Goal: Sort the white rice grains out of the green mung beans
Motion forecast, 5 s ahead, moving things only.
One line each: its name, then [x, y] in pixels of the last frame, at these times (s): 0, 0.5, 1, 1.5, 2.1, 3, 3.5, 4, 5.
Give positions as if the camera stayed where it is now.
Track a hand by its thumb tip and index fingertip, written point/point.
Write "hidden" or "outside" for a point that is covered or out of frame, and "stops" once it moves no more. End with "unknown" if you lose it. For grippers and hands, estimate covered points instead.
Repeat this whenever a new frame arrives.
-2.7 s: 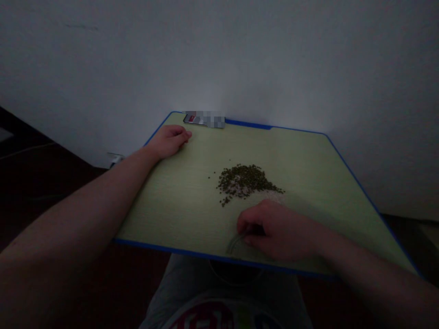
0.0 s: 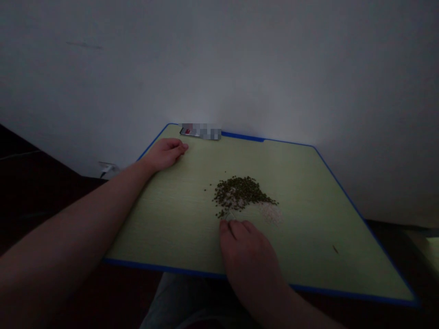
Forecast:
clear plastic protractor: [233, 218] [261, 220] [246, 220] [261, 213] [258, 214] [250, 218] [252, 214] [241, 223] [235, 213]
right hand: [231, 240]/[221, 224] [259, 240]/[250, 226] [249, 241]/[236, 226] [258, 231]/[250, 223] [255, 235]/[246, 225] [247, 236]/[238, 227] [251, 226]/[242, 219] [243, 231]/[233, 225] [241, 220]/[236, 221]

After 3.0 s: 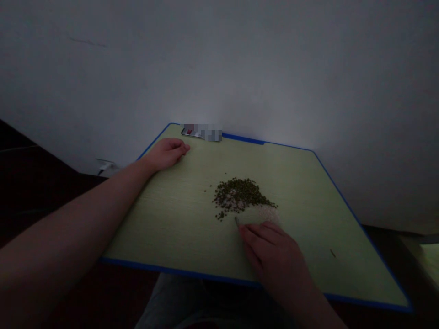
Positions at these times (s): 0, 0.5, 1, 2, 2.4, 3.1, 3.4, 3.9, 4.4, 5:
clear plastic protractor: [250, 220] [252, 216] [241, 225] [235, 214] [232, 212] [211, 215] [216, 235] [234, 252] [238, 264] [235, 238]
right hand: [247, 238]/[237, 228] [250, 228]/[241, 221] [243, 232]/[232, 226] [240, 222]/[235, 223] [236, 217]/[231, 218] [215, 209]/[209, 210] [217, 227]/[206, 231] [241, 242]/[232, 244] [248, 254]/[237, 253] [243, 233]/[235, 233]

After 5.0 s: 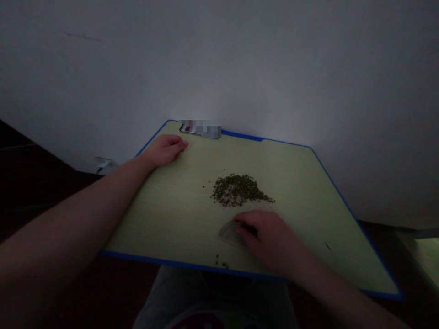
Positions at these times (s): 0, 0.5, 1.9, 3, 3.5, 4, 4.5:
clear plastic protractor: [233, 232] [214, 250] [230, 257] [222, 232] [205, 218] [212, 216] [223, 221]
right hand: [240, 227]/[232, 227] [220, 241]/[214, 243] [235, 249]/[226, 250] [235, 254]/[220, 241] [203, 248]/[197, 224] [213, 245]/[206, 220] [230, 254]/[219, 229]

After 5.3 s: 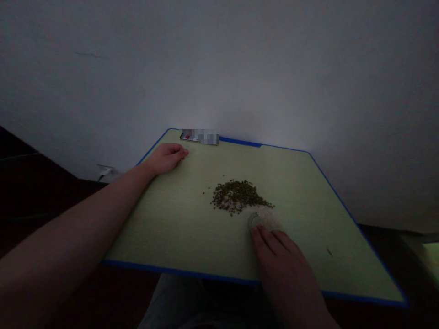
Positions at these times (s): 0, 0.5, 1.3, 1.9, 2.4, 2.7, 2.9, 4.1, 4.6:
clear plastic protractor: [256, 224] [243, 225] [246, 225] [248, 221] [254, 223] [246, 227] [249, 226] [245, 226] [244, 225]
right hand: [268, 255]/[252, 231] [255, 256]/[238, 233] [256, 251]/[241, 232] [261, 247]/[244, 229] [263, 240]/[254, 225] [261, 246]/[249, 231] [263, 244]/[253, 228] [259, 244]/[247, 229] [257, 242]/[246, 228]

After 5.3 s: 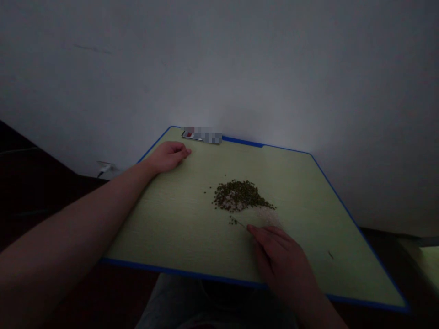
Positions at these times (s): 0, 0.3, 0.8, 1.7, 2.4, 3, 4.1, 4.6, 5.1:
clear plastic protractor: [246, 228] [242, 228] [244, 224] [243, 223] [233, 223] [239, 234] [238, 216] [262, 218] [264, 216]
right hand: [259, 243]/[246, 229] [256, 244]/[242, 230] [258, 239]/[246, 227] [257, 237]/[248, 226] [247, 228]/[239, 210] [254, 242]/[245, 222] [245, 240]/[237, 218] [270, 240]/[263, 219] [272, 231]/[266, 213]

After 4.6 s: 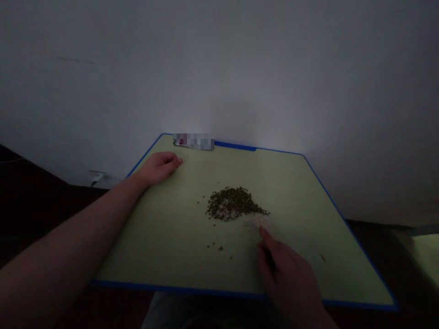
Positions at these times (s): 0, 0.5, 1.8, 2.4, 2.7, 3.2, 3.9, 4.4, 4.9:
right hand: [262, 250]/[256, 229] [265, 241]/[258, 221] [269, 242]/[263, 222] [269, 240]/[264, 221] [269, 242]/[262, 222] [271, 240]/[265, 222] [270, 241]/[262, 223] [268, 237]/[262, 219] [265, 237]/[256, 218]

